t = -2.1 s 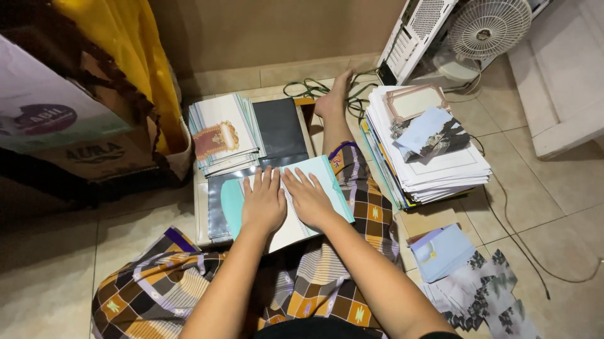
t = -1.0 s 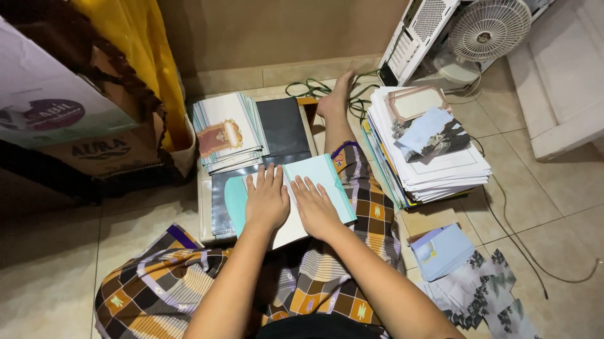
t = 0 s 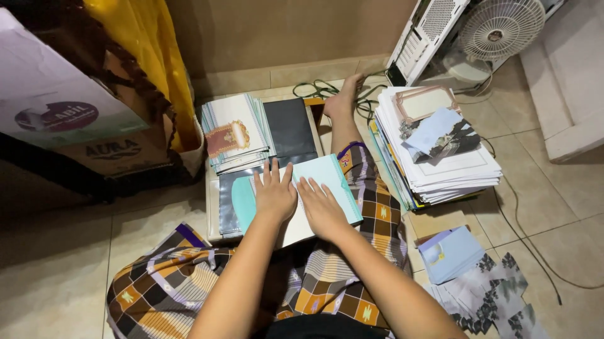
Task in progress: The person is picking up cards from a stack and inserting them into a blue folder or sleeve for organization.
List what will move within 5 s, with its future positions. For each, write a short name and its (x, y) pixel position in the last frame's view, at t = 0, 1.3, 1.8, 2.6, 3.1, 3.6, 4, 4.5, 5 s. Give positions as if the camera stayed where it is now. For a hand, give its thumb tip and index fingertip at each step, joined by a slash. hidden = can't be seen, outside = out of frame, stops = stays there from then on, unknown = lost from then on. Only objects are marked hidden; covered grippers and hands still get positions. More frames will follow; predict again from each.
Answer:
teal and cream invitation card with ornate gold emblem: (293, 209) (290, 206) (290, 204) (300, 182) (296, 209) (301, 204) stops
left hand: (290, 184)/(289, 166) (287, 192)/(283, 173) (286, 192)/(280, 173) (283, 182)/(279, 169) (294, 195)/(291, 180) (297, 201)/(299, 182) (298, 200)/(299, 180) (298, 199)/(296, 177) (293, 196)/(295, 177)
right hand: (306, 201)/(298, 184) (302, 190)/(286, 171) (312, 233)/(309, 212) (334, 192)/(346, 170) (313, 215)/(309, 201) (317, 219)/(302, 196) (318, 215)/(305, 193) (316, 215)/(308, 194) (313, 210)/(305, 190)

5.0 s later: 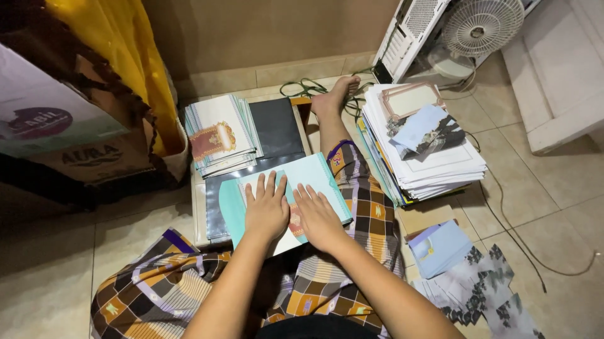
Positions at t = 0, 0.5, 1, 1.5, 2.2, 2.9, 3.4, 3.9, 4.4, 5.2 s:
left hand: (282, 198)/(284, 178) (285, 198)/(286, 179) (283, 201)/(285, 181) (284, 199)/(281, 180) (280, 198)/(278, 178) (280, 198)/(275, 178) (281, 198)/(275, 177) (282, 198)/(277, 178) (279, 197)/(275, 177) (274, 199)/(268, 182)
right hand: (303, 212)/(295, 191) (296, 204)/(290, 183) (293, 200)/(288, 179) (298, 253)/(290, 212) (300, 206)/(279, 189) (292, 189)/(277, 171) (289, 186)/(280, 168) (298, 202)/(288, 182) (300, 210)/(283, 193) (309, 229)/(291, 209)

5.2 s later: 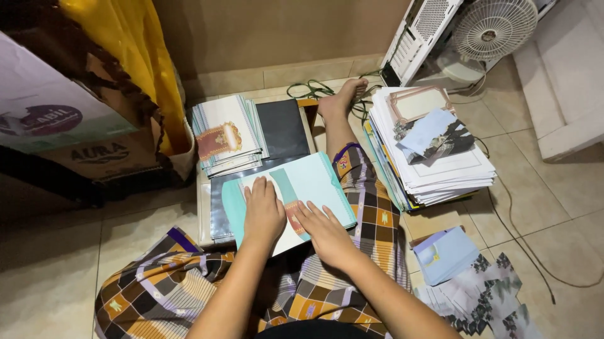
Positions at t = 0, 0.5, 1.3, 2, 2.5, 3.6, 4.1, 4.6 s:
teal and cream invitation card with ornate gold emblem: (292, 201) (284, 203) (287, 206) (282, 209) (287, 208) (271, 203) stops
left hand: (276, 199)/(270, 182) (272, 198)/(275, 194) (284, 198)/(286, 194) (280, 197)/(279, 178) (281, 197)/(277, 178) (296, 232)/(291, 202) (309, 246)/(291, 201) (311, 245)/(292, 202)
right hand: (311, 229)/(293, 209) (303, 222)/(291, 195) (316, 193)/(302, 186) (302, 208)/(287, 189) (292, 189)/(282, 172) (297, 201)/(291, 181) (296, 199)/(290, 180) (303, 214)/(297, 194)

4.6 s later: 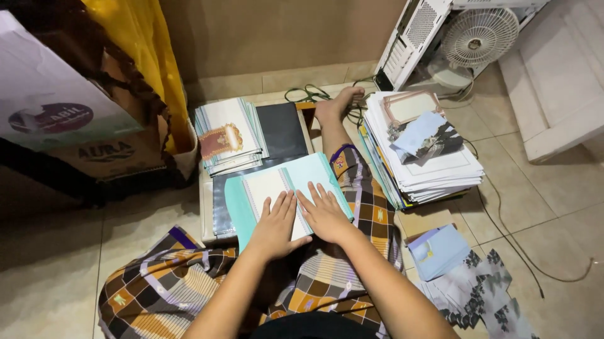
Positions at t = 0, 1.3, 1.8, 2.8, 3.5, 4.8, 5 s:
teal and cream invitation card with ornate gold emblem: (276, 200) (225, 117) (227, 131) stops
teal and cream invitation card: (313, 175) (313, 175) (313, 175) (298, 190) (289, 194) (285, 198) (290, 203)
left hand: (312, 241)/(293, 200) (226, 143)/(215, 140) (264, 165)/(254, 148) (293, 198)/(293, 195) (282, 194)/(281, 189) (292, 189)/(289, 172) (285, 194)/(293, 177)
right hand: (305, 211)/(298, 192) (299, 186)/(299, 171) (300, 188)/(298, 171) (308, 203)/(316, 177) (302, 193)/(301, 169) (301, 210)/(294, 185) (305, 211)/(292, 190)

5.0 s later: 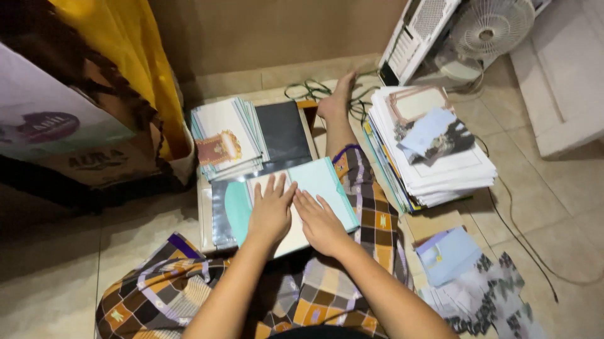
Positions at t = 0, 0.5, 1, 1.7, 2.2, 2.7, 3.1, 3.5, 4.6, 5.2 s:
left hand: (287, 202)/(294, 184) (287, 200)/(285, 179) (286, 197)/(282, 178) (282, 197)/(280, 177) (282, 195)/(279, 177) (288, 201)/(290, 182) (291, 192)/(288, 174) (286, 198)/(281, 178) (286, 195)/(283, 176) (288, 201)/(285, 182)
right hand: (307, 220)/(294, 197) (308, 214)/(294, 193) (305, 223)/(295, 203) (299, 222)/(293, 200) (298, 195)/(291, 176) (297, 200)/(293, 180) (299, 211)/(296, 190) (309, 231)/(295, 207) (295, 196)/(288, 174) (296, 195)/(289, 176)

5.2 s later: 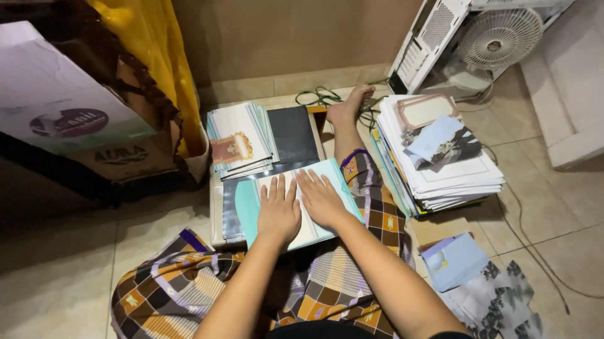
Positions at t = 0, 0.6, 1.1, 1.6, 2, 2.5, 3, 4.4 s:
left hand: (297, 201)/(294, 182) (299, 197)/(296, 178) (298, 187)/(296, 169) (293, 197)/(288, 179) (294, 200)/(293, 179) (302, 195)/(298, 176) (297, 202)/(292, 181) (289, 207)/(293, 178)
right hand: (304, 195)/(298, 176) (307, 202)/(302, 181) (314, 221)/(303, 200) (312, 211)/(301, 192) (302, 193)/(295, 175) (313, 209)/(307, 189) (311, 210)/(303, 191) (302, 223)/(300, 220)

